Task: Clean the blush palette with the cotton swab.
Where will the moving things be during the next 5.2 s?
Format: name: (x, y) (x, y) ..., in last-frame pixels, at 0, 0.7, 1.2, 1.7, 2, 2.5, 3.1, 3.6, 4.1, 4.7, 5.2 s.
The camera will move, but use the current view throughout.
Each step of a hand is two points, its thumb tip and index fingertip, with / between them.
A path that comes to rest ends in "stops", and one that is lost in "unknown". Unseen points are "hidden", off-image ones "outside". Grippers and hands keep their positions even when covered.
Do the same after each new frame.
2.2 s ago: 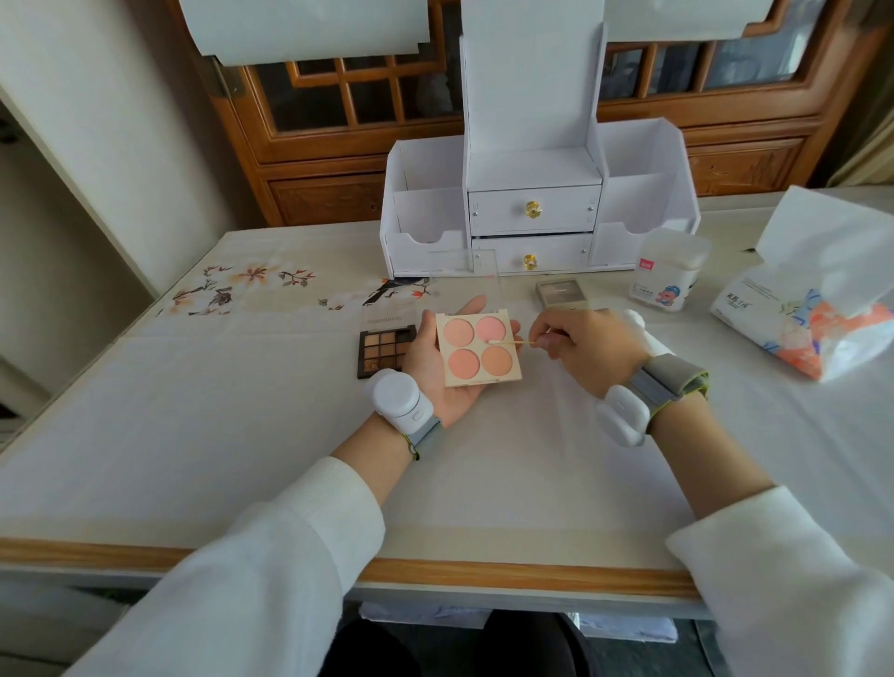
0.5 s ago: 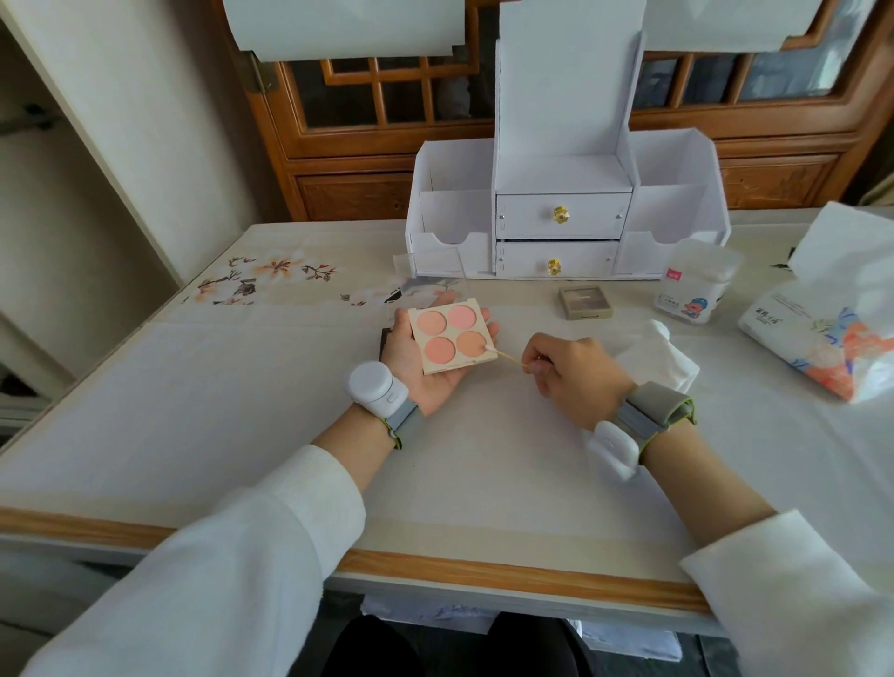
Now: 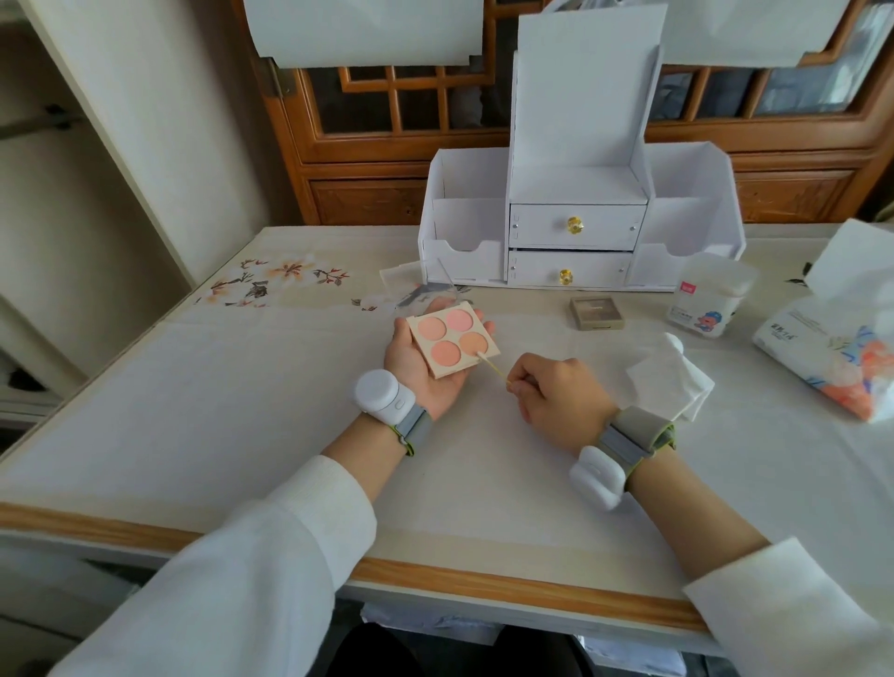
four-pan pink blush palette: (453, 339) (453, 338) (456, 343) (491, 370) (495, 374) stops
cotton swab: (493, 367) (487, 370) (484, 379) (532, 319) (521, 323) (499, 327) (496, 324) (522, 272) (514, 298) (530, 270) (504, 317)
left hand: (405, 320)/(453, 304) (406, 320)/(450, 302) (408, 318)/(456, 302) (458, 319)/(519, 328) (466, 321)/(521, 328) (468, 322)/(522, 340) (464, 319)/(517, 328) (478, 317)/(529, 327) (476, 314)/(525, 318) (477, 315)/(525, 318) (473, 315)/(527, 327)
right hand: (519, 380)/(513, 386) (509, 383)/(504, 390) (503, 384)/(499, 390) (576, 331)/(562, 328) (556, 323)/(546, 322) (534, 320)/(521, 324) (534, 319)/(518, 322) (559, 283)/(549, 283) (555, 302)/(543, 301) (566, 288)/(559, 283) (543, 318)/(533, 316)

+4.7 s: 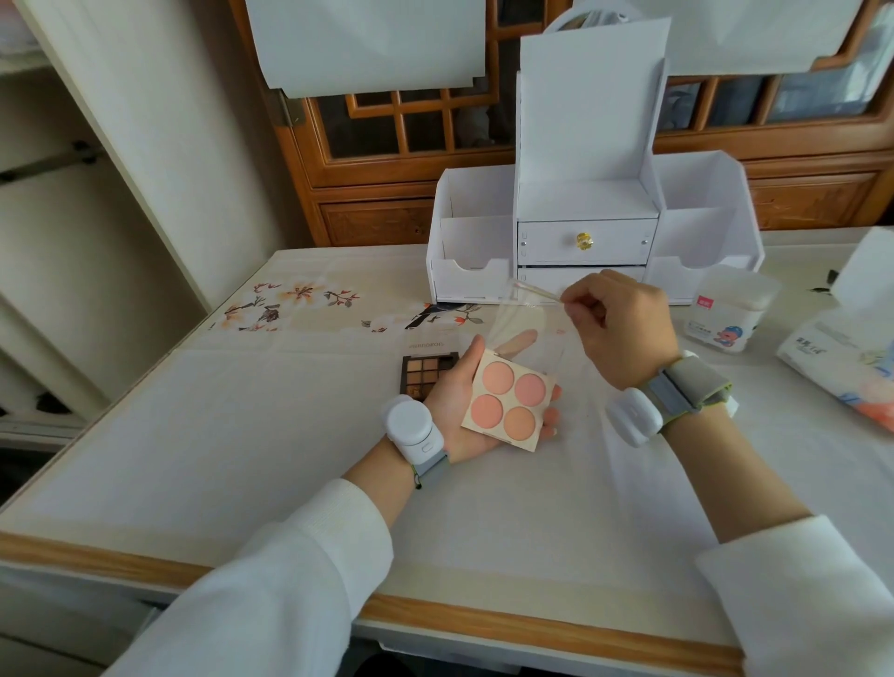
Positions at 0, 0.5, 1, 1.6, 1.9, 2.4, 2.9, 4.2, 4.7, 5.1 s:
cotton swab: (539, 290) (514, 339) (515, 345) (529, 340) (540, 326) (538, 335) (539, 333) (538, 364) (540, 366) (563, 329)
right hand: (577, 307)/(569, 302) (554, 339)/(544, 336) (552, 345)/(542, 343) (562, 336)/(551, 336) (573, 328)/(562, 324) (570, 335)/(561, 333) (570, 337)/(560, 333) (568, 366)/(558, 365) (568, 369)/(560, 367) (589, 335)/(579, 331)

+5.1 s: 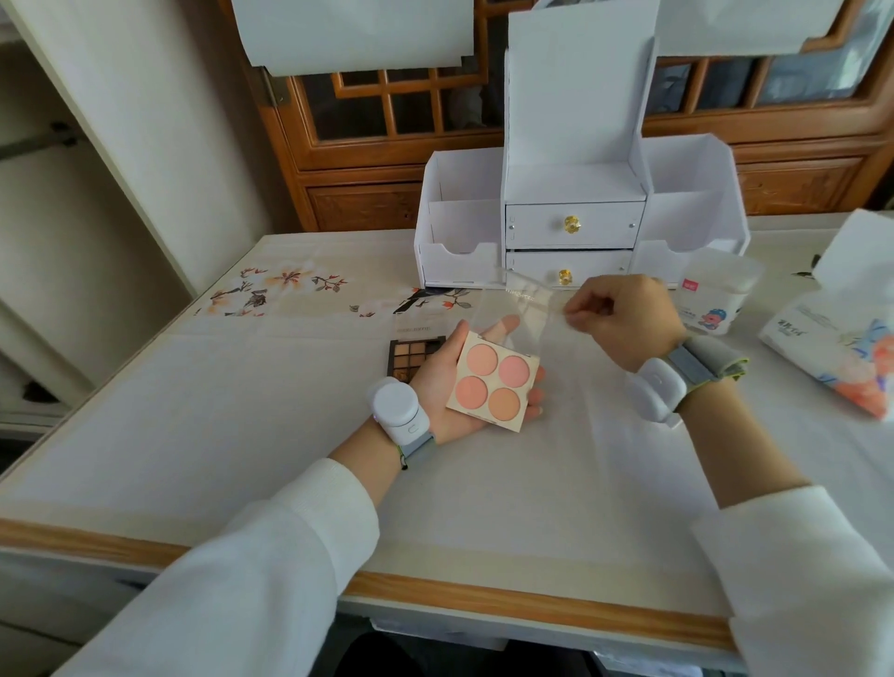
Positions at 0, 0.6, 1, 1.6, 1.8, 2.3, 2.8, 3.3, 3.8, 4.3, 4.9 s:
cotton swab: (549, 311) (546, 320) (559, 303) (553, 324) (549, 333) (545, 343) (553, 300) (528, 303) (505, 313) (502, 325) (542, 288)
right hand: (575, 317)/(565, 314) (577, 321)/(565, 317) (592, 301)/(581, 299) (581, 326)/(571, 324) (579, 334)/(566, 335) (577, 342)/(564, 345) (582, 311)/(576, 314) (560, 316)/(553, 319) (541, 324)/(533, 327) (539, 333)/(528, 336) (574, 298)/(567, 299)

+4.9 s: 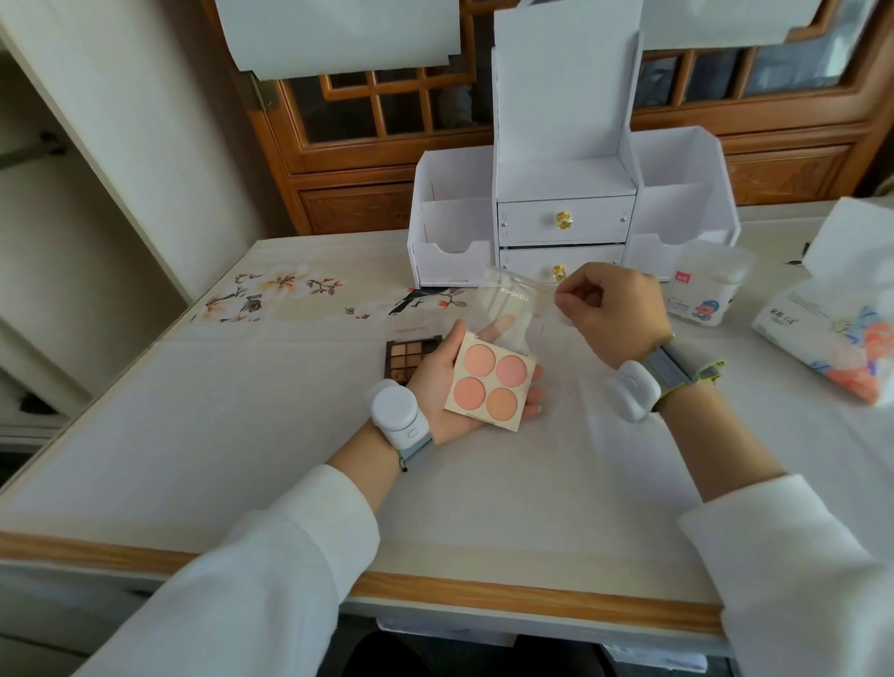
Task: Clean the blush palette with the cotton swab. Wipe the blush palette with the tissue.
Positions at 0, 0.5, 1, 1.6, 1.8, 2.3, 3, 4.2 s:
four-pan pink blush palette: (490, 381) (482, 378) (480, 393) (466, 432) (462, 425) (469, 432) (469, 446) (464, 436)
cotton swab: (535, 285) (581, 309) (561, 361) stops
white tissue: (717, 389) (717, 389) (717, 389) (717, 389) (717, 389) (692, 379) (592, 396) (525, 419)
left hand: (465, 320)/(516, 320) (450, 325)/(497, 326) (459, 328)/(515, 345) (446, 357)/(474, 404) (468, 360)/(471, 391) (471, 378)/(452, 393) (546, 392)/(544, 349) (482, 444)/(455, 368)
right hand: (568, 294)/(561, 294) (614, 311)/(612, 325) (574, 304)/(563, 315) (564, 376)/(562, 398) (574, 383)/(576, 406) (709, 353)/(721, 345) (600, 363)/(606, 344) (534, 386)/(541, 381)

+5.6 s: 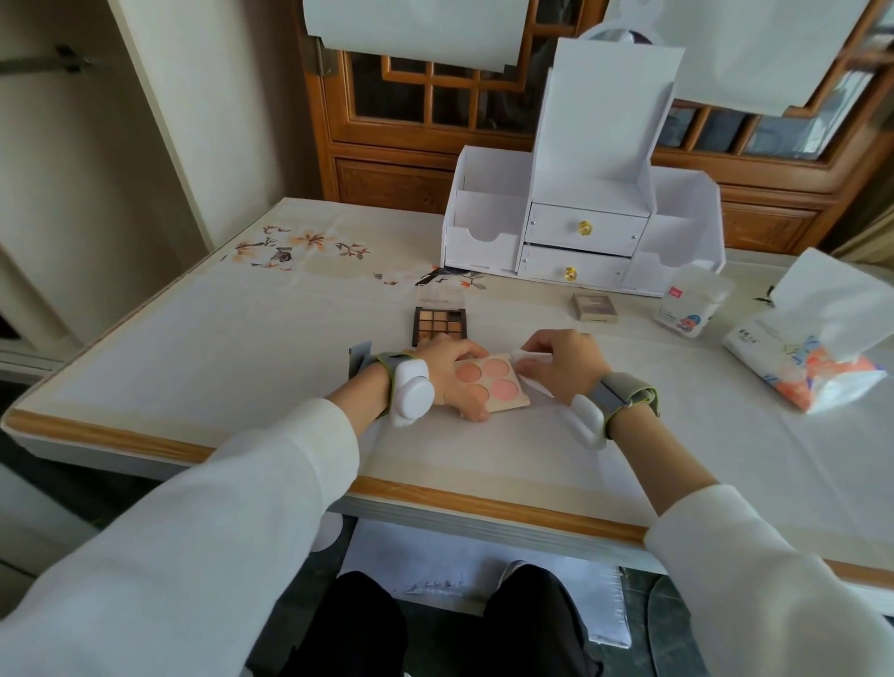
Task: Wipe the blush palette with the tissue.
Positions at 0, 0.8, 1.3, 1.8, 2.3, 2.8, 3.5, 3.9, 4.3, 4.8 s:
white tissue: (532, 370) (564, 358) (535, 362) (531, 369) (562, 372) (544, 391) (547, 391) (562, 392) (555, 392) (531, 374)
right hand: (517, 358)/(520, 360) (564, 351)/(562, 354) (529, 360)/(532, 365) (522, 365)/(527, 369) (554, 368)/(558, 371) (527, 391)/(535, 389) (535, 398)/(535, 389) (552, 398)/(562, 390) (542, 395)/(546, 388) (523, 379)/(522, 369)

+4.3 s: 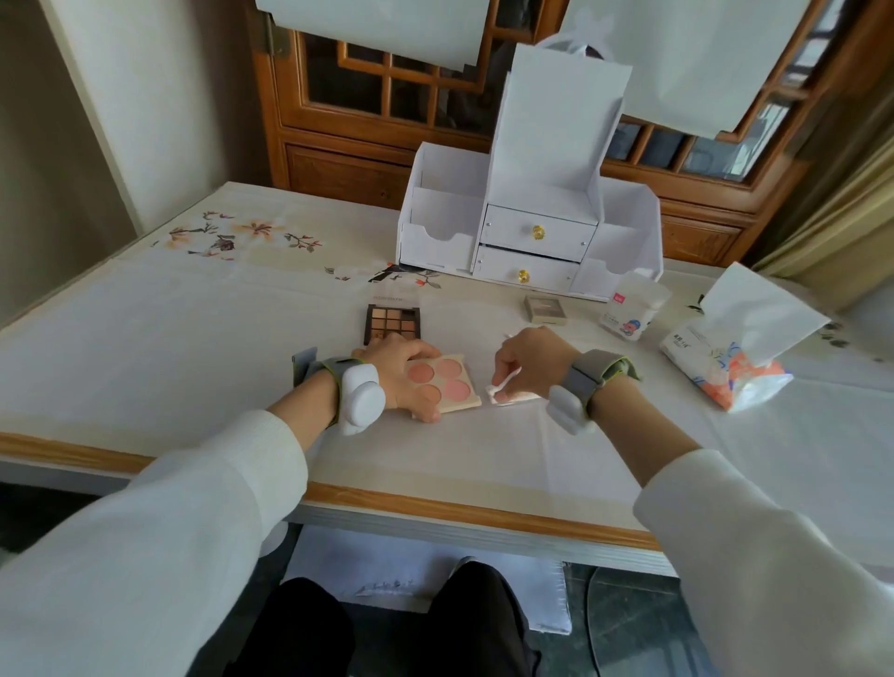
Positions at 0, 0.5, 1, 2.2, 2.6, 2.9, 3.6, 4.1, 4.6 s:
white tissue: (506, 392) (484, 375) (489, 368) (510, 362) (515, 370) (526, 387) (478, 358) (520, 382) (497, 379)
right hand: (493, 395)/(497, 388) (475, 379)/(475, 369) (479, 373)/(484, 365) (502, 365)/(506, 358) (508, 374)/(514, 362) (521, 389)/(523, 375) (466, 357)/(473, 351) (510, 386)/(512, 376) (490, 373)/(488, 374)

